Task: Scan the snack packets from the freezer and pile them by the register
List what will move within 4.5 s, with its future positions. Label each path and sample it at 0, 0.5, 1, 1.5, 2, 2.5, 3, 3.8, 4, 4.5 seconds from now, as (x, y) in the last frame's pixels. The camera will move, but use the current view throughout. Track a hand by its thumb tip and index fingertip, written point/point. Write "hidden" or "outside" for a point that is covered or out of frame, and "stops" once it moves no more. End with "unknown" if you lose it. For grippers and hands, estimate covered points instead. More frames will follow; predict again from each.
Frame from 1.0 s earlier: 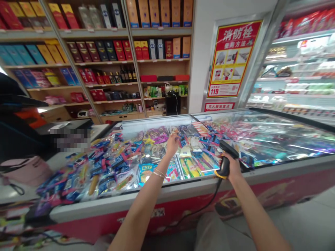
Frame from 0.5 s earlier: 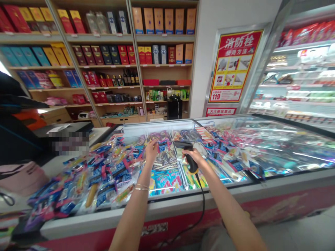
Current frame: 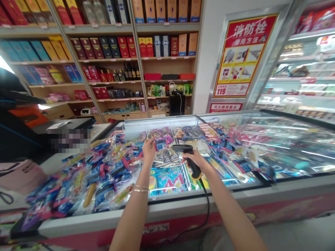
black and yellow barcode scanner: (188, 158) (189, 157) (179, 153) (149, 160) (149, 162) (153, 161) (230, 155) (248, 164) (248, 164) (243, 163)
blue and clear snack packet: (157, 141) (157, 142) (141, 138) (101, 152) (104, 153) hidden hidden hidden hidden hidden
blue and pink snack packet: hidden hidden hidden hidden hidden hidden hidden (216, 154) (216, 155) (197, 149)
left hand: (153, 141)/(155, 137) (153, 142)/(156, 138) (133, 137)/(136, 133) (101, 157)/(99, 149) (105, 161)/(105, 152) (106, 159)/(101, 150) (190, 145)/(191, 137) (219, 162)/(214, 158) (216, 163)/(214, 156) (196, 157)/(197, 147)
right hand: (182, 155)/(184, 158) (182, 155)/(184, 158) (172, 151)/(174, 153) (144, 157)/(145, 159) (144, 158)/(144, 162) (150, 158)/(150, 160) (224, 149)/(223, 151) (244, 157)/(243, 161) (244, 157)/(242, 161) (238, 155)/(237, 158)

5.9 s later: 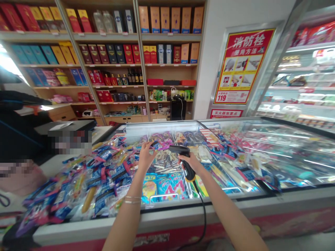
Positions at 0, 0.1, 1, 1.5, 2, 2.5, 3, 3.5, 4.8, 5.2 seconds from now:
black and yellow barcode scanner: (184, 160) (184, 159) (148, 167) (145, 171) (147, 169) (150, 167) (214, 161) (269, 172) (208, 162) (191, 165)
blue and pink snack packet: (154, 145) (155, 145) (93, 158) (89, 168) hidden hidden hidden hidden hidden hidden
blue and pink snack packet: hidden hidden hidden hidden hidden hidden hidden (219, 148) (163, 141) (156, 143)
left hand: (154, 151)/(154, 143) (154, 151)/(154, 143) (96, 161)/(87, 154) (94, 169)/(82, 162) (92, 169)/(76, 163) (93, 168)/(80, 163) (167, 143)/(159, 133) (221, 156)/(225, 148) (165, 145)/(160, 139) (156, 148)/(151, 139)
right hand: (178, 156)/(180, 160) (178, 156)/(180, 160) (143, 163)/(144, 166) (141, 166)/(141, 170) (143, 165)/(143, 169) (146, 163)/(146, 167) (210, 156)/(210, 158) (262, 164)/(260, 168) (203, 157)/(203, 159) (185, 161)/(186, 164)

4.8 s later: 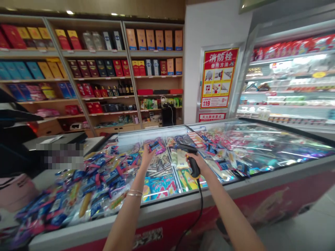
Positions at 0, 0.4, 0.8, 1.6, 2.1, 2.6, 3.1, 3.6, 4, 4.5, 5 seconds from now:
black and yellow barcode scanner: (191, 158) (177, 163) (177, 165) (173, 163) (136, 167) stops
blue and pink snack packet: (153, 145) (147, 148) (148, 148) (132, 149) (89, 180) (81, 182) hidden hidden hidden hidden hidden
left hand: (155, 149)/(151, 144) (147, 152)/(142, 145) (148, 152)/(143, 145) (132, 153)/(124, 142) (92, 182)/(78, 176) (83, 186)/(76, 178) (93, 185)/(83, 175) (94, 185)/(84, 176) (93, 186)/(85, 176) (97, 182)/(88, 173) (90, 185)/(83, 176)
right hand: (187, 155)/(187, 157) (172, 160)/(173, 163) (173, 161)/(174, 165) (167, 160)/(168, 162) (132, 164)/(133, 168) stops

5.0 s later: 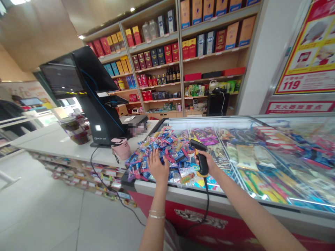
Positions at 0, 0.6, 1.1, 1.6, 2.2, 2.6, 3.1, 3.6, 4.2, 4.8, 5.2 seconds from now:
black and yellow barcode scanner: (200, 155) (220, 155) outside outside outside outside (243, 146) (234, 152) (236, 149) (203, 158) (203, 157)
blue and pink snack packet: hidden hidden hidden (310, 151) (305, 154) (237, 138) (198, 137) (202, 138) (193, 132) (160, 145) hidden
left hand: (163, 157)/(158, 149) (165, 155)/(159, 147) (263, 147)/(260, 137) (315, 157)/(311, 147) (306, 162)/(304, 149) (243, 142)/(237, 133) (200, 142)/(198, 132) (200, 145)/(200, 134) (195, 138)/(192, 129) (167, 146)/(161, 139) (169, 147)/(165, 142)
right hand: (196, 151)/(197, 154) (217, 150)/(215, 152) outside outside outside outside (238, 143)/(237, 145) (228, 149)/(230, 152) (229, 144)/(229, 147) (198, 155)/(198, 158) (200, 153)/(199, 157)

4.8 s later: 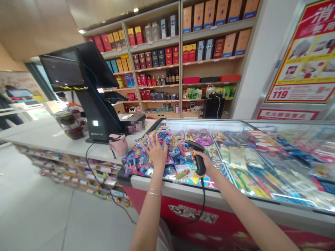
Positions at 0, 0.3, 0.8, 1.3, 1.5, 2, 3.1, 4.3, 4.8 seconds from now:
black and yellow barcode scanner: (198, 155) (198, 155) (200, 154) (200, 154) (200, 154) (237, 153) outside outside (249, 151)
blue and pink snack packet: hidden hidden hidden hidden hidden hidden (324, 190) (300, 177) (209, 139)
left hand: (165, 143)/(159, 136) (166, 144)/(163, 140) (165, 149)/(163, 142) (165, 158)/(157, 149) (164, 158)/(154, 149) (185, 145)/(174, 135) (324, 189)/(316, 172) (299, 184)/(298, 172) (212, 140)/(208, 140)

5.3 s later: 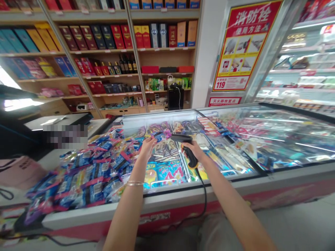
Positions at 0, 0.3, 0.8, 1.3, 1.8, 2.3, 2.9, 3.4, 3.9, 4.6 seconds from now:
black and yellow barcode scanner: (187, 148) (186, 148) (186, 147) (157, 151) (151, 157) (150, 157) (149, 158) (151, 159) (179, 150) (270, 150)
blue and pink snack packet: (160, 135) (160, 135) (160, 136) (104, 140) (100, 149) (100, 149) (100, 149) (100, 149) hidden hidden
left hand: (159, 139)/(157, 138) (159, 139)/(157, 139) (159, 139)/(158, 138) (105, 143)/(102, 137) (105, 155)/(97, 150) (109, 156)/(99, 149) (109, 156)/(105, 151) (108, 156)/(105, 151) (125, 145)/(122, 142) (227, 144)/(227, 137)
right hand: (182, 144)/(183, 148) (182, 144)/(183, 149) (182, 143)/(182, 147) (154, 146)/(153, 150) (148, 153)/(147, 157) (147, 154)/(146, 158) (145, 156)/(145, 158) (145, 157)/(146, 158) (175, 148)/(175, 149) (264, 144)/(265, 146)

